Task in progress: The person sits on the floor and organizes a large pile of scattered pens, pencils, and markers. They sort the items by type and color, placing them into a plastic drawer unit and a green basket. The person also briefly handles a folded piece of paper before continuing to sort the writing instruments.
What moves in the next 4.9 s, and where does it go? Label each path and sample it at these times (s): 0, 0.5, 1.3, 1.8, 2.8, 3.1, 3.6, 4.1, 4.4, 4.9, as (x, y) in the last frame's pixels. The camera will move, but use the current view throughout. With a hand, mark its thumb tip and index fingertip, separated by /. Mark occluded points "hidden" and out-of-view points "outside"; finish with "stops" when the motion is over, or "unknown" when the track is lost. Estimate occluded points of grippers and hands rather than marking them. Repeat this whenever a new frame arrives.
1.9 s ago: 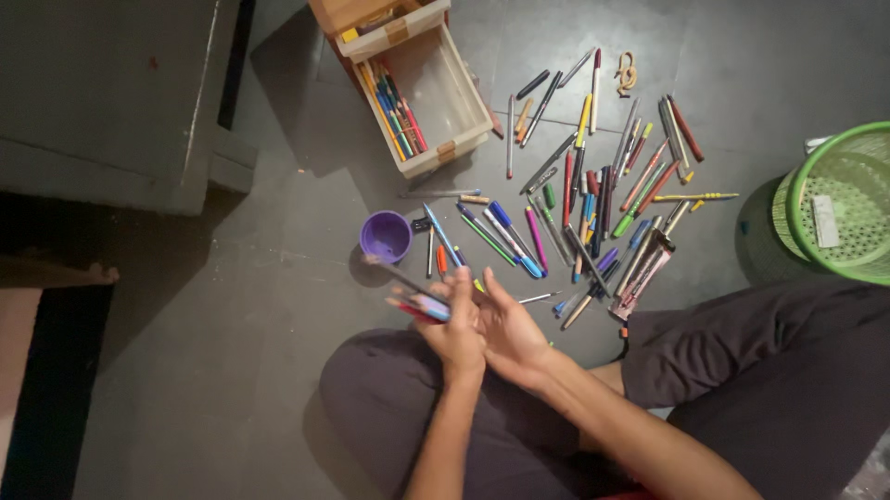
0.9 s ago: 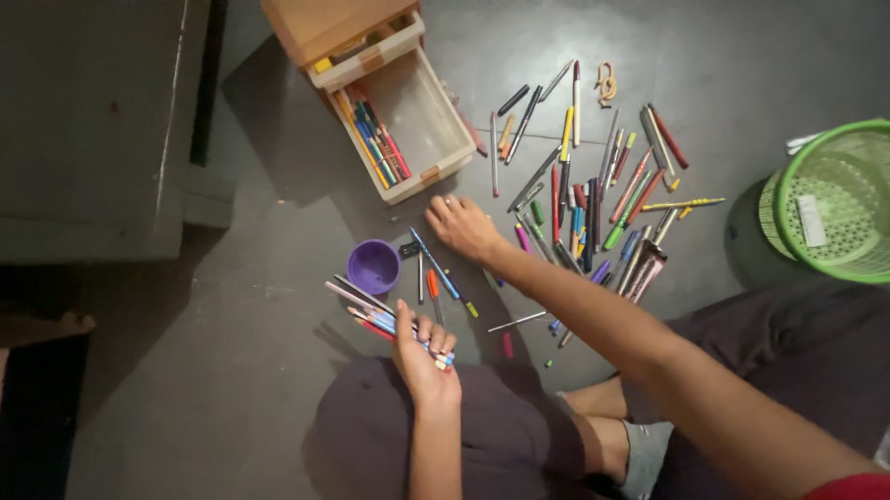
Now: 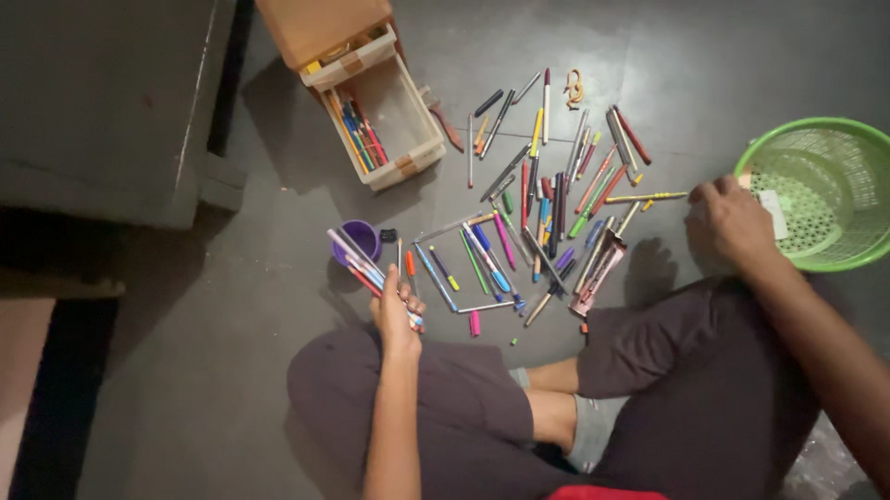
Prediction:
bunch of pencils and pens: (375, 281) (377, 284) (376, 284) (380, 280) (421, 297) (426, 305) (428, 317) (407, 282) (457, 295) (523, 315)
left hand: (392, 270)/(396, 289) (395, 276)/(397, 289) (394, 276)/(397, 287) (399, 272)/(400, 279) (432, 286)/(442, 310) (441, 287)/(448, 303) (439, 289)/(450, 289) (436, 282)/(443, 305) (479, 303)/(476, 316) (546, 339)/(547, 333)
right hand: (696, 221)/(698, 198) (764, 185)/(806, 172) (744, 189)/(762, 179) (717, 207)/(720, 173) (475, 287)/(470, 277) (471, 285)/(467, 279) (482, 286)/(449, 302) (538, 251)/(524, 251) (525, 277)/(515, 257) (518, 312)/(506, 297)

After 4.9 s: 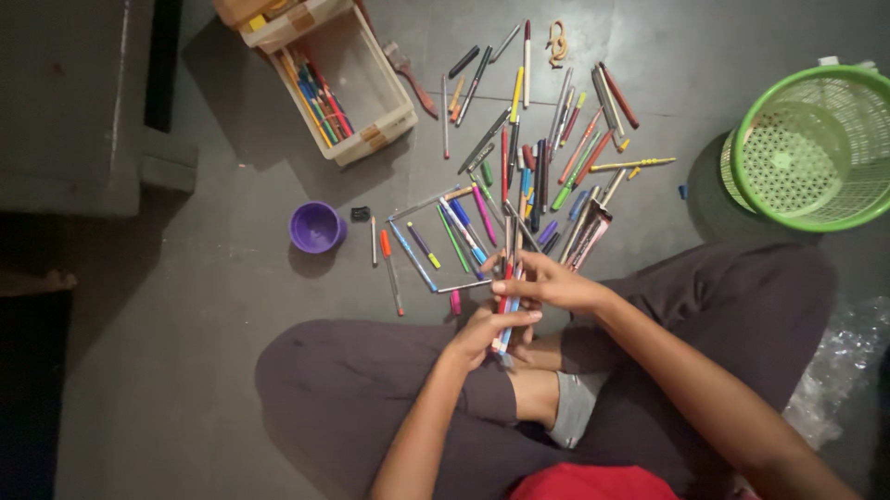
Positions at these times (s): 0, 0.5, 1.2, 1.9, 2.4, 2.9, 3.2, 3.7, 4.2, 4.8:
bunch of pencils and pens: (508, 292) (457, 265) (443, 280) (422, 303) (585, 261) (553, 257) (502, 276) (492, 286) (487, 273) (493, 272)
folded white paper: (829, 61) (829, 61) (829, 61) (829, 61) (829, 61) (840, 42) (632, 197) (552, 269) (540, 263) (536, 261)
left hand: (532, 316)/(533, 308) (488, 267)/(484, 284) (467, 269)/(482, 298) (448, 285)/(449, 300) (623, 261)/(617, 288) (586, 258)/(588, 285) (541, 265)/(545, 267) (538, 287)/(534, 286) (517, 280)/(514, 280) (535, 276)/(512, 266)
right hand: (502, 290)/(489, 273) (660, 146)/(685, 122) (771, 103)/(797, 91) (854, 91)/(882, 54) (867, 105)/(880, 79) (842, 61)/(852, 52) (657, 212)/(631, 200) (576, 283)/(565, 278) (574, 264)/(566, 266) (565, 272)/(557, 252)

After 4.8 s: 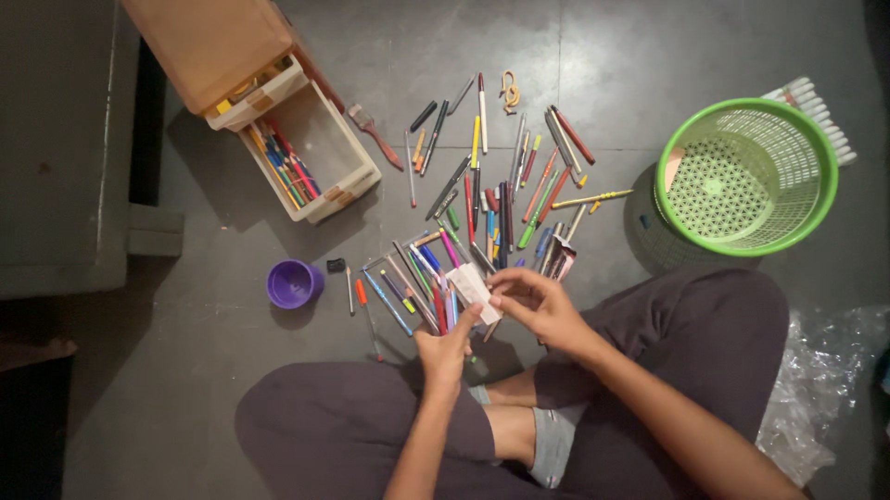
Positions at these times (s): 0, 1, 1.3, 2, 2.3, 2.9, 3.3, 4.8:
bunch of pencils and pens: (438, 306) (379, 315) (377, 315) (414, 322) (382, 313) (380, 310) (372, 312) (381, 310)
folded white paper: (474, 293) (465, 273) (466, 276) (435, 273) (473, 301) (471, 273) stops
left hand: (475, 307)/(459, 298) (415, 302)/(401, 300) (410, 305)/(405, 299) (445, 310)/(439, 309) (403, 308)/(410, 289) (422, 302)/(418, 293) (408, 303)/(410, 299) (417, 301)/(417, 298)
right hand: (498, 302)/(490, 283) (542, 257)/(544, 247) (537, 257)/(538, 246) (469, 307)/(468, 300) (490, 293)/(485, 289) (540, 248)/(537, 238) (559, 234)/(557, 224) (542, 247)/(539, 239)

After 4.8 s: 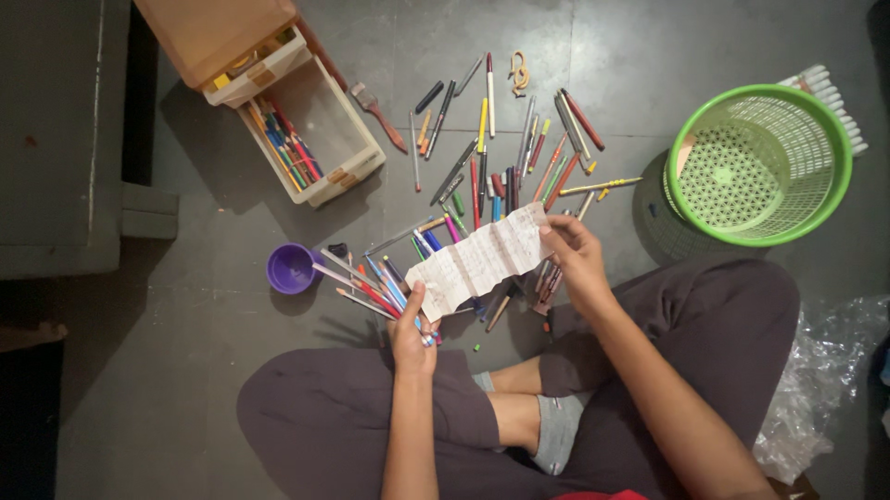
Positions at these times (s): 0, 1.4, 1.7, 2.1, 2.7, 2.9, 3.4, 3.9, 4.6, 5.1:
bunch of pencils and pens: (381, 296) (368, 314) (371, 379) (481, 447) (295, 399) (293, 390) (438, 287) (504, 313) (502, 301) (512, 328)
folded white paper: (480, 260) (445, 283) (338, 287) (394, 355) hidden hidden hidden hidden hidden hidden
left hand: (418, 287)/(417, 283) (394, 300)/(401, 288) (409, 370)/(419, 376) (504, 455)/(507, 458) (332, 384)/(350, 391) (327, 370)/(345, 377) (470, 297)/(462, 308) (527, 358)/(527, 343) (437, 290)/(478, 278) (533, 359)/(535, 339)
right hand: (546, 232)/(543, 224) (455, 283)/(457, 267) (362, 302)/(357, 285) (370, 359)/(368, 345) (361, 348)/(369, 341) (342, 310)/(339, 316) (489, 279)/(469, 274) (491, 288)/(499, 305) (471, 293)/(482, 310) (491, 268)/(488, 295)

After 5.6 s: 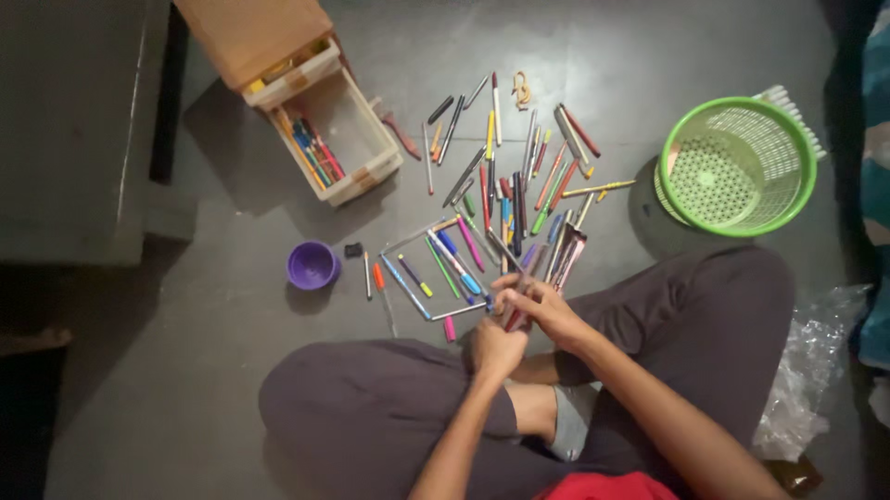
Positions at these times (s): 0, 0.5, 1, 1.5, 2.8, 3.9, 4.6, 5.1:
bunch of pencils and pens: (520, 303) (409, 263) (437, 253) (453, 270) (446, 257) (447, 256) (469, 260) (494, 266)
left hand: (525, 322)/(510, 330) (430, 263)/(413, 285) (433, 272)/(426, 265) (441, 290)/(437, 284) (478, 272)/(471, 282) (479, 270)/(473, 282) (490, 273)/(484, 285) (504, 271)/(496, 271)
right hand: (514, 285)/(499, 284) (561, 256)/(561, 250) (551, 250)/(550, 250) (509, 296)/(521, 319) (504, 260)/(496, 229) (539, 209)/(545, 171) (557, 231)/(590, 199) (560, 232)/(587, 192)

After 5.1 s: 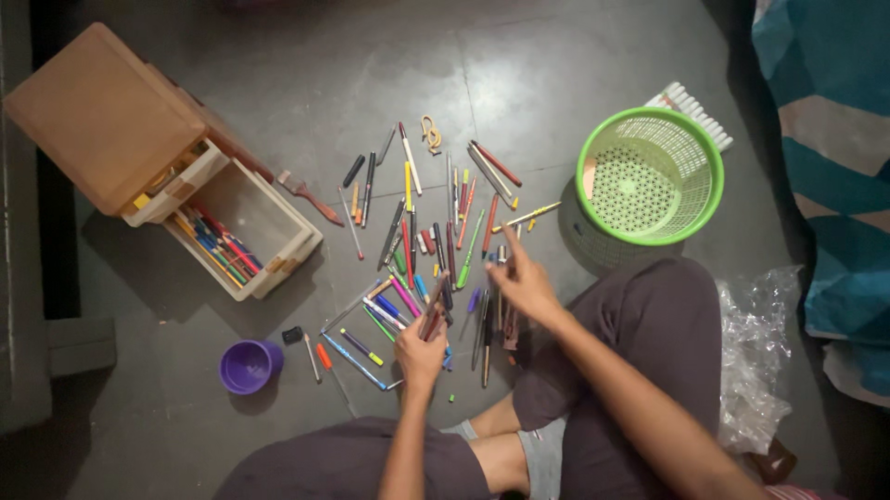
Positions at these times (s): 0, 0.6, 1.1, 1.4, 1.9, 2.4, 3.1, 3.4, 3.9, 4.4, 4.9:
bunch of pencils and pens: (431, 314) (414, 309) (400, 325) (410, 325) (489, 301) (498, 310) (510, 341) (511, 372) (415, 339) (434, 280) (508, 278)
left hand: (442, 318)/(435, 318) (427, 311)/(421, 325) (425, 346)/(420, 356) (436, 356)/(433, 360) (472, 358)/(465, 341) (440, 327)/(472, 324) (519, 414)/(520, 391) (540, 427)/(552, 434) (441, 380)/(459, 388) (322, 326)/(324, 327) (378, 345)/(371, 341)
right hand: (489, 268)/(509, 221) (469, 344)/(489, 291) (428, 354)/(411, 322) (392, 353)/(389, 358) (476, 281)/(489, 309) (468, 319)/(481, 332) (490, 326)/(501, 347) (489, 365)/(504, 389) (440, 364)/(416, 345) (442, 288)/(430, 293) (509, 296)/(504, 294)

